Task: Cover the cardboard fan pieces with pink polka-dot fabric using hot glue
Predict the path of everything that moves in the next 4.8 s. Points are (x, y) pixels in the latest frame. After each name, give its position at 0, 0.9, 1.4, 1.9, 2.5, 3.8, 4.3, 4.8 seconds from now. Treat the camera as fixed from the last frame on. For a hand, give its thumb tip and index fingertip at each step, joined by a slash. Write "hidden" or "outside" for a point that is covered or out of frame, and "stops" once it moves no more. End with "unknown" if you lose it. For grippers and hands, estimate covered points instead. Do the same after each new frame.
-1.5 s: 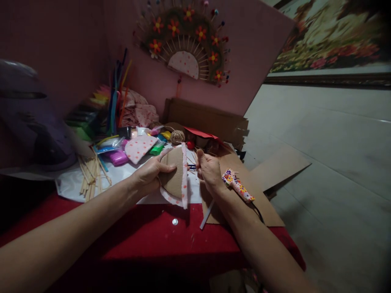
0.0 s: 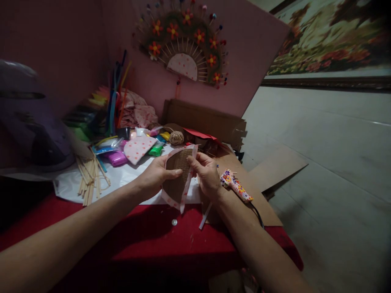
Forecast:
cardboard semicircle with pink polka-dot fabric: (180, 177) (183, 140) (169, 142) (178, 153) (168, 175) (174, 174) (172, 177) (169, 187)
left hand: (187, 173)/(189, 160) (178, 161)/(185, 147) (179, 155)/(187, 153) (153, 127)/(181, 136) (178, 170)/(184, 163) (181, 164)/(187, 154) (183, 166)/(188, 161) (183, 177)/(187, 173)
right hand: (192, 155)/(190, 162) (200, 152)/(203, 150) (187, 158)/(193, 157) (198, 155)/(202, 153) (186, 167)/(186, 164) (185, 161)/(184, 164) (200, 151)/(191, 158) (190, 161)/(191, 165)

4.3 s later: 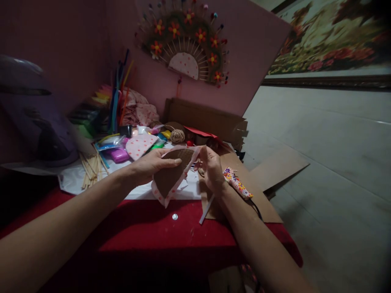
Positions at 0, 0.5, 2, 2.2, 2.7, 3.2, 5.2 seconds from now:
cardboard semicircle with pink polka-dot fabric: (173, 173) (169, 183) (169, 180) (169, 181) (172, 174) (173, 176) (187, 163)
left hand: (183, 162)/(189, 157) (183, 173)/(187, 169) (185, 167)/(189, 161) (184, 168)/(187, 162) (183, 161)/(185, 156) (185, 162)/(187, 153) (190, 175)/(200, 175)
right hand: (200, 147)/(192, 154) (190, 157)/(191, 161) (192, 156)/(190, 156) (191, 158)/(189, 159) (200, 146)/(193, 156) (189, 154)/(191, 165) (204, 151)/(189, 154)

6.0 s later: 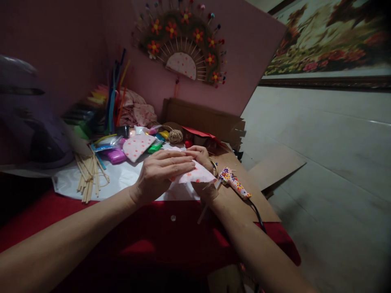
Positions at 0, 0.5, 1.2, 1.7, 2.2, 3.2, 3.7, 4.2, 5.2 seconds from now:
cardboard semicircle with pink polka-dot fabric: (188, 168) (190, 166) (189, 167) (189, 175) (187, 173) (173, 162) (173, 163) (176, 176) (176, 186)
floral-patterned hot glue gun: (233, 182) (233, 182) (233, 182) (233, 182) (233, 182) (233, 182) (230, 179) (241, 162) (223, 167)
left hand: (185, 170)/(197, 168) (191, 178)/(199, 166) (183, 169)/(188, 166) (188, 184)/(201, 171) (183, 172)/(200, 168) (179, 156)/(180, 148) (179, 155)/(179, 148) (185, 164)/(187, 155) (189, 173)/(193, 166)
right hand: (184, 161)/(181, 153) (189, 161)/(186, 155) (189, 161)/(184, 156) (193, 153)/(189, 152) (187, 162)/(185, 158) (237, 162)/(232, 160) (235, 188)/(229, 176) (233, 175)/(238, 185) (215, 177)/(224, 190)

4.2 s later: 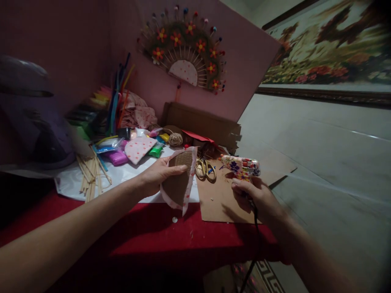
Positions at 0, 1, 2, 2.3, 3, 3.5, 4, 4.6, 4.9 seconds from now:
cardboard semicircle with pink polka-dot fabric: (179, 178) (180, 188) (180, 188) (180, 188) (179, 191) stops
floral-patterned hot glue gun: (243, 168) (227, 172) (227, 172) (225, 172) (221, 173) (216, 172) (215, 173) stops
left hand: (188, 167)/(189, 158) (192, 176)/(195, 169) (193, 176)/(195, 169) (193, 177)/(197, 168) (193, 179)/(196, 173) stops
right hand: (233, 178)/(237, 189) (216, 181)/(224, 193) (217, 181)/(223, 191) (215, 182)/(223, 193) (212, 182)/(221, 193) (209, 183)/(216, 193) (207, 184)/(211, 191) (207, 183)/(212, 191) (207, 185)/(209, 191)

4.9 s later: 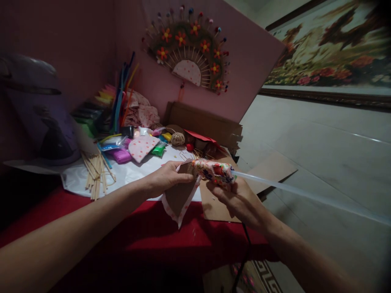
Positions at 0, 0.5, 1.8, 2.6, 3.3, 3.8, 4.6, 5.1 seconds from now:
floral-patterned hot glue gun: (217, 173) (238, 165) (230, 171) (232, 167) (236, 179) (229, 182) stops
left hand: (196, 178)/(200, 171) (197, 178)/(200, 168) (196, 175)/(198, 165) (196, 175)/(197, 166) (191, 170)/(193, 161) (195, 174)/(199, 166) (196, 180)/(203, 171) (196, 180)/(204, 172)
right hand: (212, 184)/(213, 190) (222, 175)/(226, 188) (218, 177)/(221, 188) (218, 175)/(224, 190) (232, 179)/(232, 180) (221, 168)/(214, 172) (209, 161)/(210, 167) (211, 161)/(210, 166)

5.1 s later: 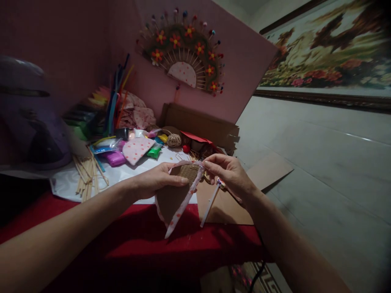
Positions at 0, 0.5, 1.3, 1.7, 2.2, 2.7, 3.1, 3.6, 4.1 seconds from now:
cardboard semicircle with pink polka-dot fabric: (177, 195) (178, 196) (178, 197) (178, 196) (177, 194) (178, 197) (176, 199) (174, 201) (172, 202)
left hand: (189, 182)/(198, 174) (190, 183)/(198, 178) (191, 184)/(196, 179) (190, 182)/(196, 172) (189, 179)/(193, 169) (190, 183)/(198, 170) (188, 192)/(199, 179) (187, 193)/(198, 183) (187, 192)/(196, 182)
right hand: (204, 163)/(203, 168) (204, 165)/(205, 169) (209, 170)/(202, 171) (212, 172)/(197, 170) (208, 171)/(196, 167) (202, 163)/(200, 171) (200, 172)/(205, 184) (200, 174)/(201, 189) (201, 178)/(202, 189)

